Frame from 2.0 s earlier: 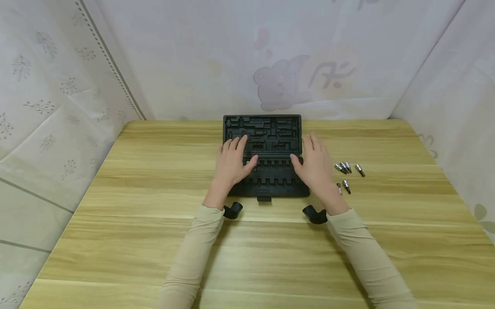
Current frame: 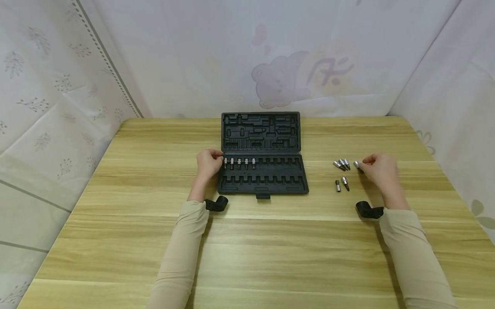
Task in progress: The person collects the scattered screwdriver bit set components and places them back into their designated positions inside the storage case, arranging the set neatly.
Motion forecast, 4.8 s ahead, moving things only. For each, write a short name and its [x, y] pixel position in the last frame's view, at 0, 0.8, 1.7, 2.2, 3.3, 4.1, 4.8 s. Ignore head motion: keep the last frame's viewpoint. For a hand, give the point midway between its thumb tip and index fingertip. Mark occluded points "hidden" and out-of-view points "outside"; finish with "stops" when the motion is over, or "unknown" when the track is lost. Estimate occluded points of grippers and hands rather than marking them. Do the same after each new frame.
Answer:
silver and black socket bit: [358, 167] [359, 168] [351, 167] [334, 166] [287, 164] [264, 163] [260, 163]
right hand: [371, 164] [369, 167] [361, 165] [344, 162] [295, 161] [272, 162] [269, 160]

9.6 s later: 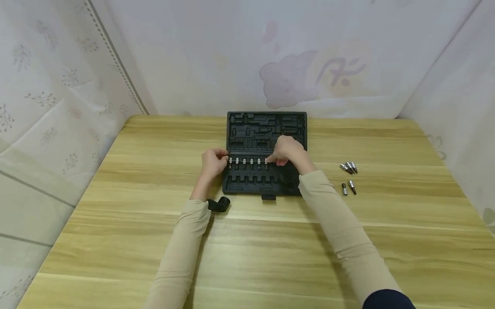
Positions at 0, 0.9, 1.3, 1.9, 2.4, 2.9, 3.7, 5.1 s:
silver and black socket bit: [352, 186] [352, 186] [352, 186] [352, 186] [353, 187] [354, 188] [344, 178] [299, 165]
right hand: [280, 161] [314, 157] [333, 161] [361, 176] [363, 185] [362, 187] [353, 176] [308, 162]

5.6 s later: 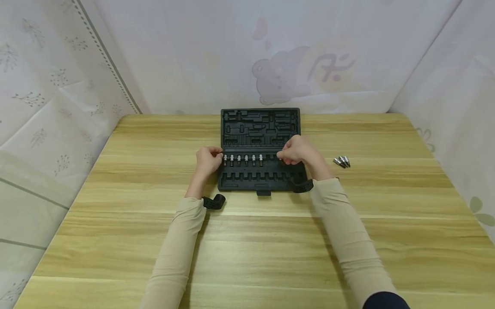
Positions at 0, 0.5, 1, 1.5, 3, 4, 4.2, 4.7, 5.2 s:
silver and black socket bit: [281, 160] [270, 159] stops
right hand: [289, 157] [280, 158] [278, 158] [280, 152] [280, 153] [299, 155] [306, 157] [325, 164] [341, 174]

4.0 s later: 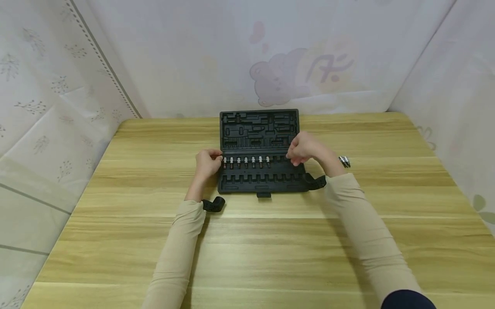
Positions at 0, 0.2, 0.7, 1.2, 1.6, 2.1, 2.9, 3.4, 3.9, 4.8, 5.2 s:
silver and black socket bit: [338, 183] [338, 183] [338, 183] [338, 183] [338, 184] [335, 185] [334, 181] [319, 172] [307, 168] [280, 161] [274, 161]
right hand: [298, 156] [305, 157] [324, 164] [340, 174] [348, 182] [348, 187] [345, 182] [331, 172] [318, 166] [289, 160] [284, 160]

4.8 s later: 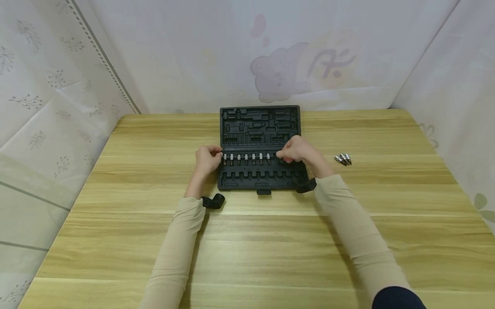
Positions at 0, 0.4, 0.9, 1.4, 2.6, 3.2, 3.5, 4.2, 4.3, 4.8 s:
right hand: [290, 157] [285, 158] [288, 156] [288, 158] [319, 149] [341, 148] [351, 148] [359, 155] stops

